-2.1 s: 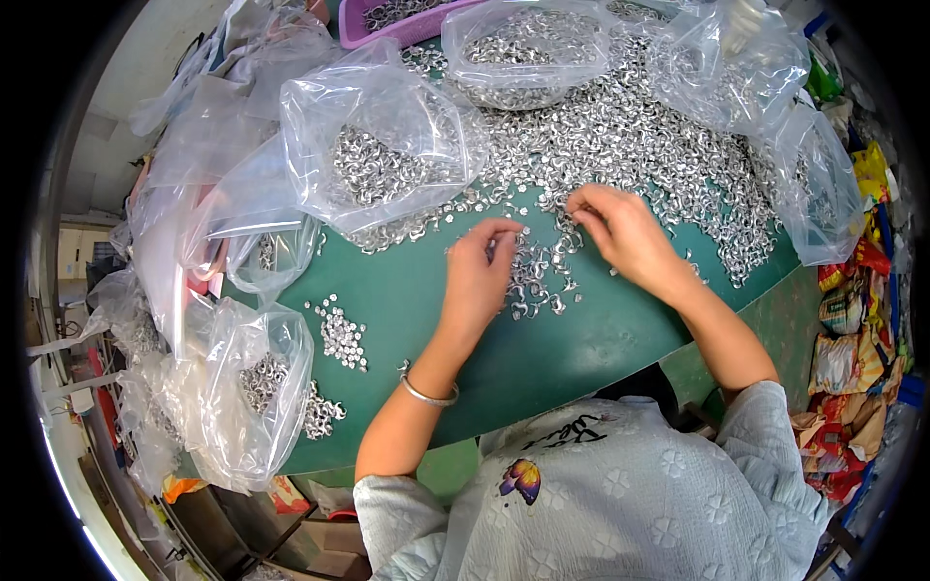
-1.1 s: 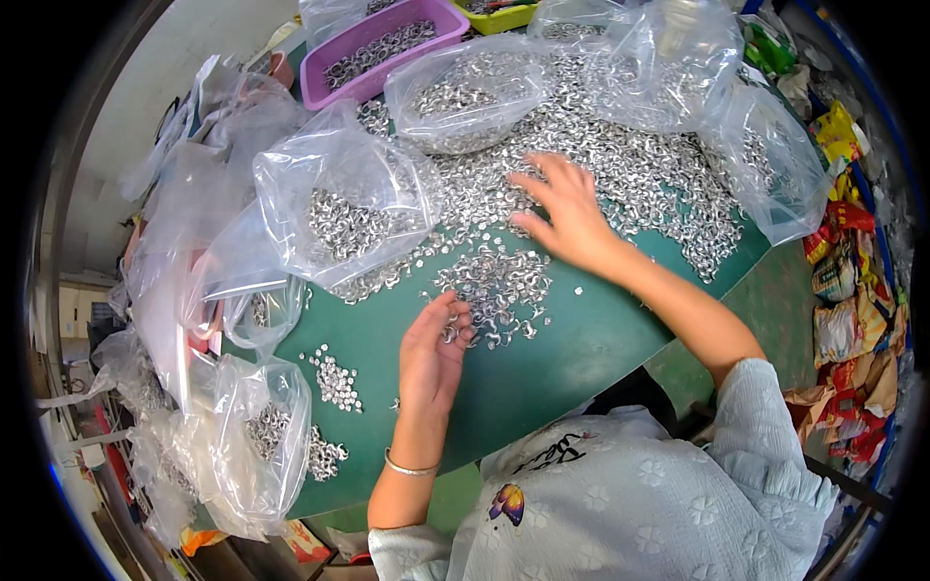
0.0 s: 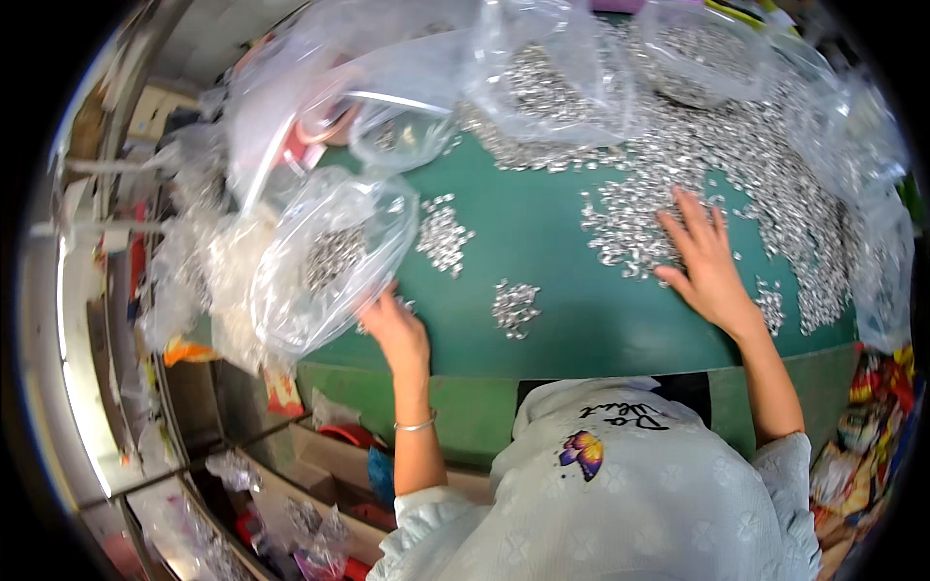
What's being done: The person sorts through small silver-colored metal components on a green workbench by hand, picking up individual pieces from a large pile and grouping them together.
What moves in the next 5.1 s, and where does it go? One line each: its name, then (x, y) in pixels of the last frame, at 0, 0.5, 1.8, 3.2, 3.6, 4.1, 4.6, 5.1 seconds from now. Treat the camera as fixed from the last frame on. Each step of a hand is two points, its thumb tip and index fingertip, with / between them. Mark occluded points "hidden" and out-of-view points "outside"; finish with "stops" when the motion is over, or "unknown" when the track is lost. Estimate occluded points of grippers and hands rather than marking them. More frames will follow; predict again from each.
handful of small silver metal pieces: hidden hidden hidden (627, 199) (652, 191) (681, 183) (647, 183) (694, 216)
left hand: (395, 304)/(392, 283) (609, 276)/(613, 229) (633, 195)/(637, 186) (647, 197)/(654, 191) (686, 183)/(690, 167) (686, 166)/(691, 175) (673, 188)/(675, 189) (707, 232)/(707, 207)
right hand: (662, 270)/(664, 220) (656, 268)/(657, 221) (686, 197)/(688, 192) (723, 205)/(723, 197) (717, 197)/(717, 193) (744, 186)/(733, 204) (726, 231)/(728, 218) (720, 215)/(715, 221)

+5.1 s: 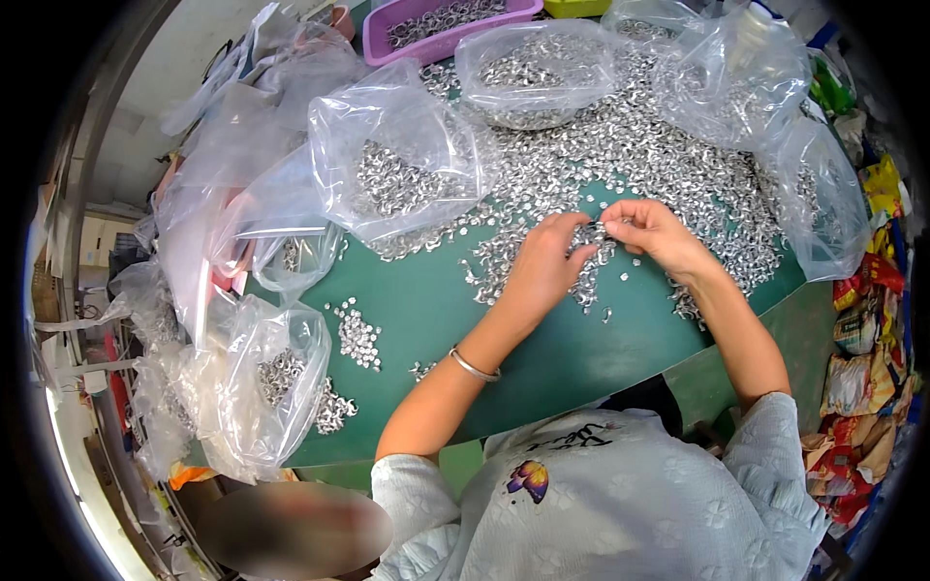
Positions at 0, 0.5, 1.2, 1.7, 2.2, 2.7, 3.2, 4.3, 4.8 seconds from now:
handful of small silver metal pieces: hidden hidden (577, 257) hidden hidden hidden hidden hidden (624, 169)
handful of small silver metal pieces: hidden hidden hidden hidden hidden (507, 217) (528, 213) hidden hidden
left hand: (596, 248)/(589, 224) (585, 246)/(585, 243) (274, 375)/(265, 375) (538, 215)/(529, 206) (549, 207)/(543, 198) (528, 214)/(525, 216) (520, 207)/(528, 205) (522, 225)/(536, 208) (543, 178)/(543, 163)
right hand: (604, 227)/(602, 234) (611, 215)/(619, 215) (586, 254)/(564, 237) (583, 196)/(578, 182) (574, 187)/(576, 173) (571, 159)/(582, 151) (598, 144)/(583, 126) (562, 165)/(574, 159) (610, 148)/(600, 146)

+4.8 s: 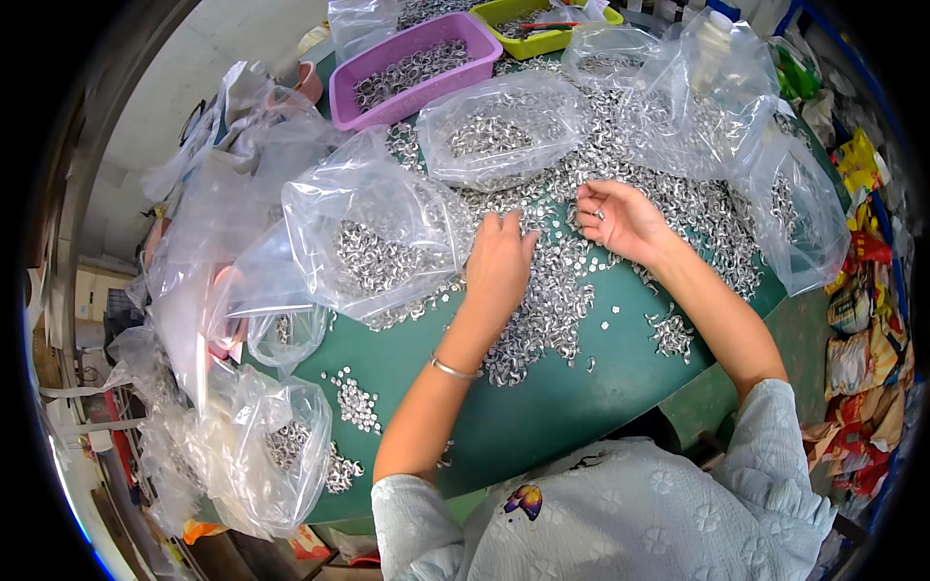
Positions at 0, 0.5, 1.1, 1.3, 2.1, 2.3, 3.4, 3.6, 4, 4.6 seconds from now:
handful of small silver metal pieces: (597, 216) (589, 222) (578, 228) (561, 221) (559, 234) (577, 232) (563, 192) (569, 200) (582, 214) (582, 251)
handful of small silver metal pieces: hidden hidden (490, 283) (492, 282) (501, 275) (504, 273) hidden hidden (491, 237) (524, 241)
left hand: (518, 234)/(517, 219) (504, 277)/(504, 253) (506, 281)/(507, 273) (502, 273)/(497, 256) (505, 257)/(495, 251) (504, 250)/(507, 245) (501, 213)/(496, 199) (500, 209)/(495, 201) (516, 226)/(511, 228) (551, 228)/(547, 229)
right hand: (581, 198)/(572, 195) (541, 256)/(542, 243) (572, 224)/(556, 218) (537, 234)/(535, 225) (548, 243)/(554, 234) (566, 223)/(559, 218) (539, 197)/(539, 192) (551, 200)/(551, 207) (554, 218)/(551, 225) (560, 219)/(561, 241)

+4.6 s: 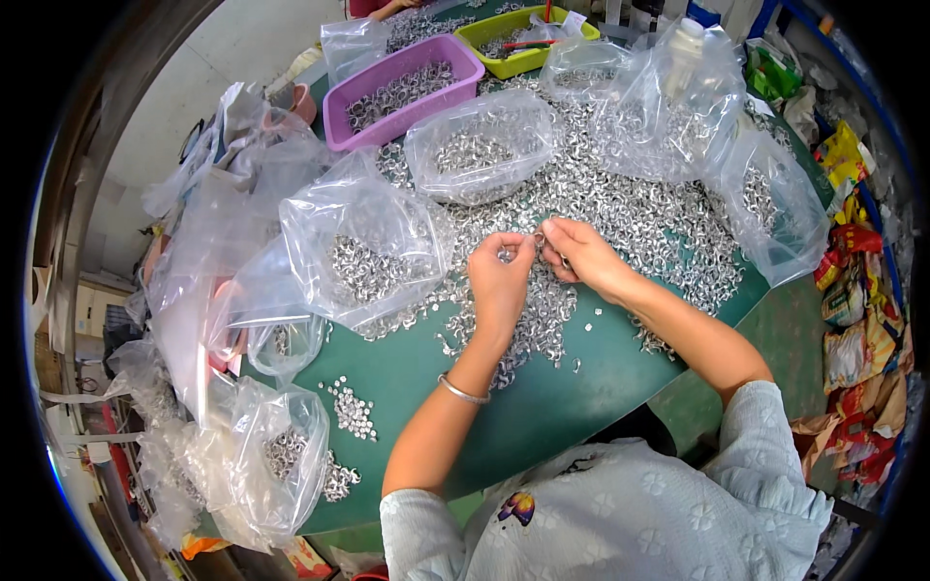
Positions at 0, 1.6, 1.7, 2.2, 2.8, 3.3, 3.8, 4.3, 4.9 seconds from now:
handful of small silver metal pieces: (561, 259) hidden hidden (558, 219) (559, 240) (559, 257) hidden hidden hidden
handful of small silver metal pieces: (506, 253) hidden hidden (496, 242) hidden hidden hidden hidden (473, 287)
left hand: (530, 238)/(527, 240) (472, 217)/(467, 214) (475, 228)/(471, 227) (523, 228)/(523, 229) (481, 230)/(460, 210) (493, 276)/(487, 250) (498, 291)/(492, 264) (485, 245)/(478, 239) (468, 269)/(480, 261)
right hand: (538, 229)/(540, 250) (507, 224)/(508, 220) (515, 241)/(516, 236) (532, 229)/(536, 229) (609, 72)/(609, 74) (560, 235)/(538, 239) (529, 268)/(525, 258) (519, 219)/(519, 216) (537, 263)/(535, 257)

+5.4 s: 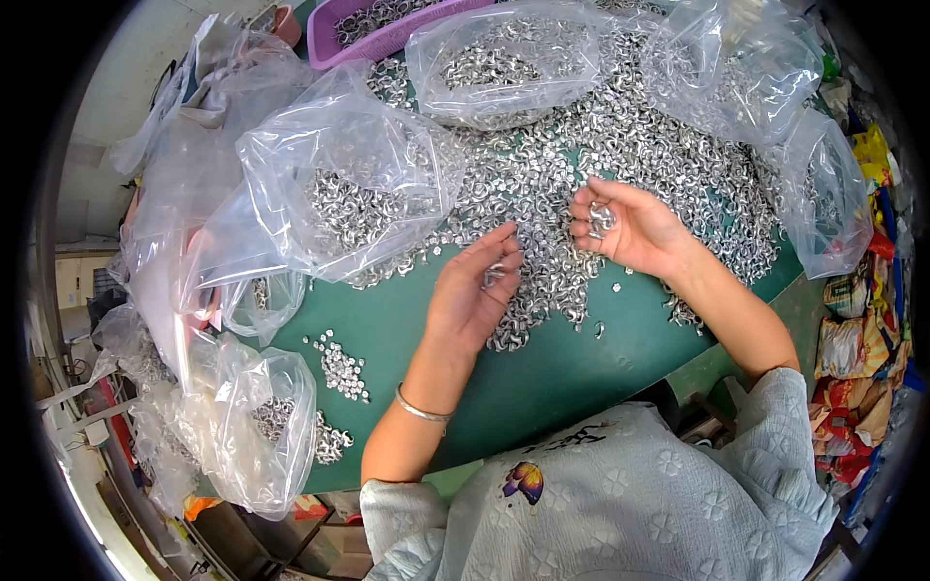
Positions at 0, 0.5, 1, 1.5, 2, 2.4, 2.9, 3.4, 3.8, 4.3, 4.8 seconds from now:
handful of small silver metal pieces: (599, 219) (617, 217) (633, 215) (618, 208) (602, 200) (648, 189) (626, 170) (606, 154) (642, 153) (636, 173) (613, 201)
handful of small silver metal pieces: (493, 275) (486, 214) (463, 238) (490, 297) (500, 294) (502, 297) (502, 306) (503, 319) (466, 223) (491, 209) (527, 296)
left hand: (494, 231)/(510, 220) (495, 216)/(484, 203) (486, 232)/(489, 226) (498, 263)/(515, 255) (498, 262)/(520, 246) (496, 264)/(519, 251) (497, 272)/(520, 257) (495, 285)/(516, 269) (490, 215)/(485, 210) (498, 203)/(495, 197) (526, 250)/(551, 255)
right hand: (588, 180)/(575, 193) (567, 201)/(560, 194) (605, 219)/(607, 215) (586, 215)/(593, 212) (596, 202)/(599, 204) (623, 163)/(609, 171) (597, 174)/(581, 166) (603, 170)/(603, 158) (624, 139)/(625, 149) (608, 148)/(595, 156) (579, 208)/(573, 205)

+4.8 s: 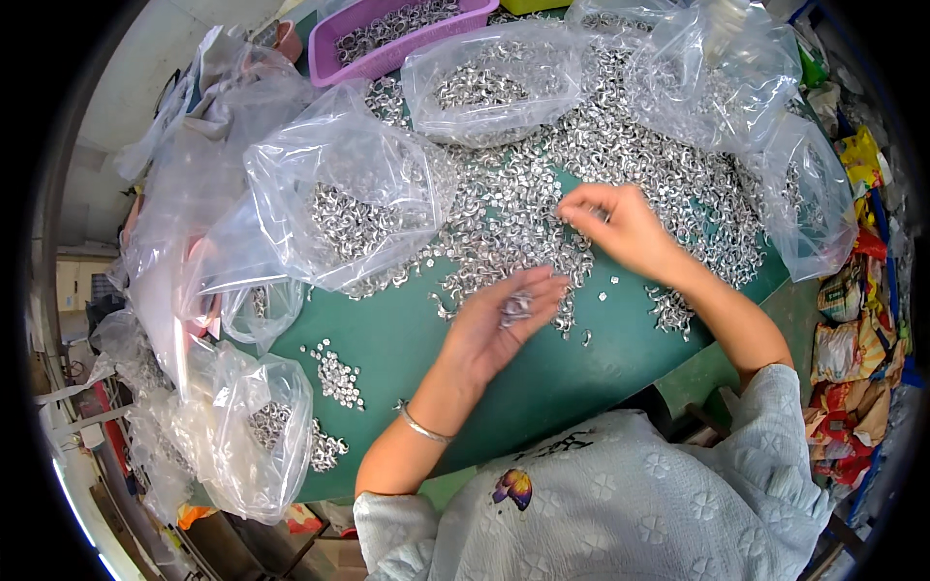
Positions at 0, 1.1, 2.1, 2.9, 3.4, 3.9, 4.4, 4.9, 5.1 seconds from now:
handful of small silver metal pieces: (597, 214) (587, 226) hidden hidden (580, 197) (580, 207) (580, 219) hidden hidden
handful of small silver metal pieces: (516, 306) (518, 259) (474, 290) (486, 247) (490, 250) (493, 252) (497, 255) (479, 282) hidden
left hand: (515, 262)/(539, 267) (511, 210)/(538, 229) (472, 250)/(487, 245) (496, 246)/(491, 230) (487, 239)/(485, 230) (526, 267)/(521, 247) (526, 253)/(520, 246) (506, 267)/(505, 269) (517, 278)/(509, 265)
right hand: (565, 221)/(559, 218) (547, 237)/(544, 235) (511, 237)/(499, 197) (583, 256)/(577, 251) (549, 205)/(545, 203) (551, 240)/(550, 229) (587, 207)/(579, 212) (576, 268)/(568, 256) (580, 263)/(577, 256)

